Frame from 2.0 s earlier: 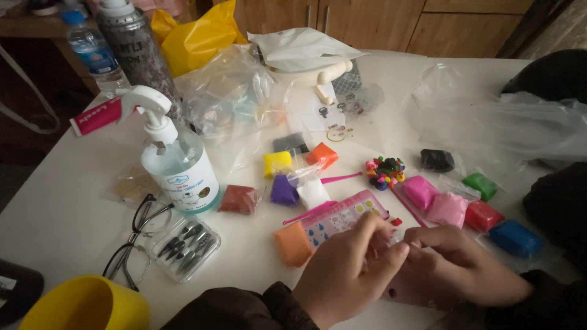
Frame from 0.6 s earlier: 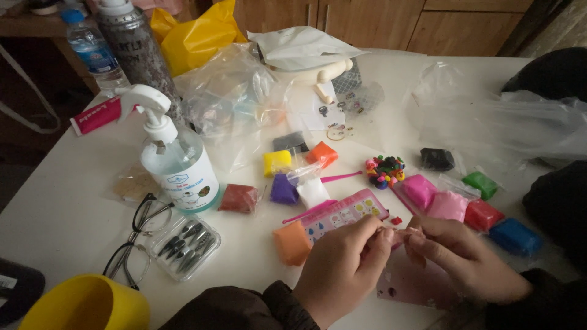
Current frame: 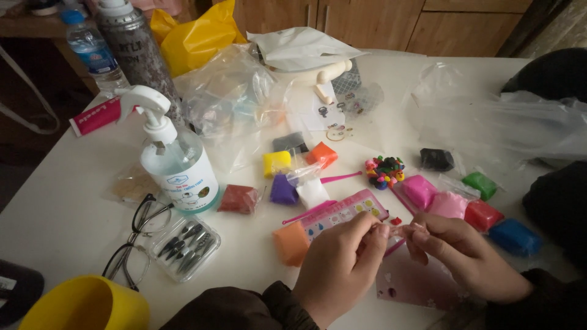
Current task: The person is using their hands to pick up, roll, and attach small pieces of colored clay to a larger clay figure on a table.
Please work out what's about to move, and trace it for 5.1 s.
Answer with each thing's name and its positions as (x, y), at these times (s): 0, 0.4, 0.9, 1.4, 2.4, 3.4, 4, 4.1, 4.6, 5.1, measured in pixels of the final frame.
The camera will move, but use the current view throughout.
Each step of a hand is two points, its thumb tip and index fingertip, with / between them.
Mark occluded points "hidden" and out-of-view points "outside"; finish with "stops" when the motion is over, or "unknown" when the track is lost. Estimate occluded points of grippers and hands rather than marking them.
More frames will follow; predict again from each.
small piece of peach-pink clay: (399, 230) (402, 225) (419, 219) (405, 235) (407, 240) (383, 230) (389, 216) (389, 217) (395, 218) (396, 220)
left hand: (383, 230)/(375, 245) (375, 222)/(365, 243) (375, 220)/(377, 235) (395, 240)/(397, 236) (392, 237)/(401, 258) (371, 281)/(378, 321) (387, 268)/(394, 295) (372, 241)/(380, 263) (360, 236)/(364, 249) (403, 244)/(403, 257)
right hand: (415, 230)/(421, 261) (420, 225)/(421, 257) (431, 220)/(427, 251) (409, 247)/(411, 261) (416, 237)/(409, 250) (392, 233)/(387, 243) (393, 220)/(390, 234) (392, 222)/(387, 234) (399, 221)/(396, 236) (400, 225)/(393, 236)

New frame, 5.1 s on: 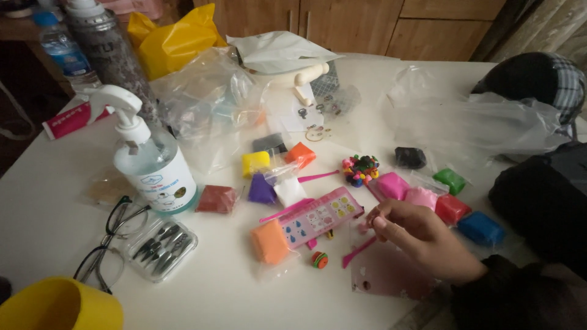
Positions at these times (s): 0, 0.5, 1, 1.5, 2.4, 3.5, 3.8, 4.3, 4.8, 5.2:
small piece of peach-pink clay: (372, 217) (376, 222) (376, 233) (376, 245) (371, 225) (376, 239) (374, 239) (371, 230) (373, 232) (375, 233)
left hand: (371, 237)/(371, 250) (387, 225)/(361, 234) (373, 232)/(351, 252) (374, 231)/(358, 251) (373, 234)/(366, 241) (372, 241)/(356, 241) (372, 235)/(355, 249) (365, 227)/(351, 233) (374, 232)/(364, 253) (382, 246)/(354, 275)
right hand: (376, 222)/(371, 233) (376, 229)/(373, 240) (369, 253)/(373, 251) (366, 256)/(364, 258) (377, 228)/(363, 219) (372, 247)/(378, 263) (369, 246)/(379, 264) (373, 237)/(361, 244) (371, 258)/(364, 248) (376, 254)/(382, 259)

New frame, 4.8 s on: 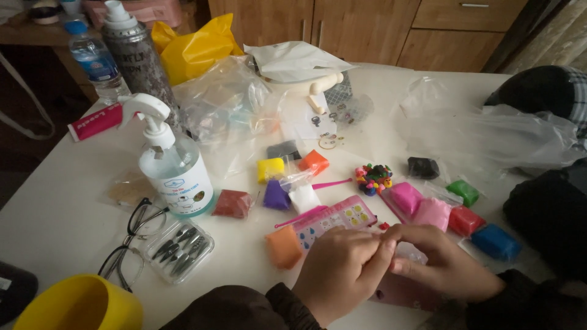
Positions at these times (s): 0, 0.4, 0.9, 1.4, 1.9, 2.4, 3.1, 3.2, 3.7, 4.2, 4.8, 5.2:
small piece of peach-pink clay: (390, 241) (392, 243) (394, 244) (389, 237) (403, 249) (393, 244) (396, 246) (397, 246) (400, 243) (395, 241) (391, 244) (393, 247)
left hand: (393, 241)/(381, 262) (401, 255)/(370, 283) (403, 253)/(382, 259) (381, 236)/(370, 253) (402, 259)/(385, 276) (402, 254)/(369, 264) (397, 256)/(384, 262) (396, 257)/(384, 261) (402, 251)/(378, 264) (396, 251)/(377, 257) (396, 252)/(376, 252) (393, 253)/(380, 247)
right hand: (387, 267)/(379, 257) (393, 263)/(397, 269) (404, 243)/(398, 262) (407, 242)/(389, 259) (399, 258)/(413, 267) (418, 245)/(393, 242) (396, 249)/(409, 268) (398, 251)/(410, 267) (400, 242)/(415, 266) (409, 235)/(387, 252) (424, 241)/(393, 243) (397, 246)/(404, 271)

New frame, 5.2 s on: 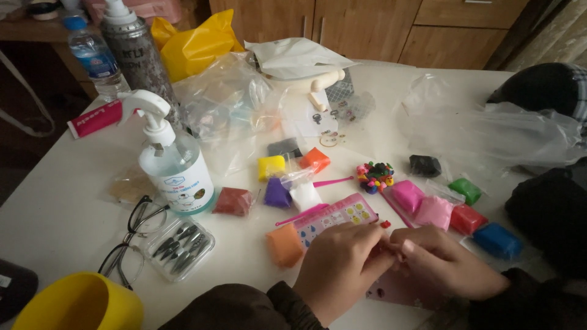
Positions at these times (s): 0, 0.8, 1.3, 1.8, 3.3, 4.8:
small piece of peach-pink clay: (394, 246) (400, 244) (399, 241) (396, 244) (387, 235) (393, 228)
left hand: (395, 252)/(382, 245) (400, 252)/(377, 260) (395, 240)/(375, 256) (387, 245)/(379, 250) (375, 224)/(358, 247) (368, 219)/(361, 239)
right hand: (399, 244)/(406, 269) (415, 237)/(389, 249) (401, 247)/(403, 263) (398, 246)/(391, 261) (397, 232)/(405, 256) (405, 224)/(399, 247)

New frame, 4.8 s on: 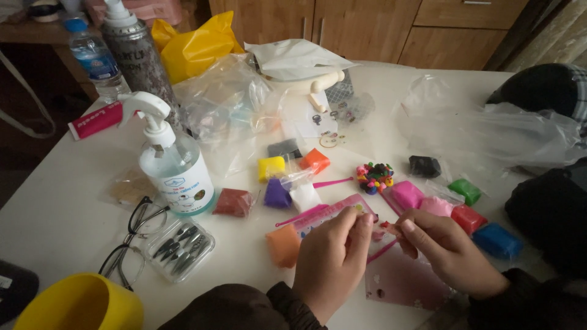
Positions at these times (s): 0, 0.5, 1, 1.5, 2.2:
left hand: (368, 219)/(361, 239) (367, 217)/(355, 240) (380, 226)/(364, 244) (386, 237)/(379, 247) (376, 229)/(369, 244)
right hand: (405, 224)/(398, 247) (408, 217)/(401, 243) (408, 224)/(401, 244) (397, 243)/(392, 249) (402, 232)/(402, 251)

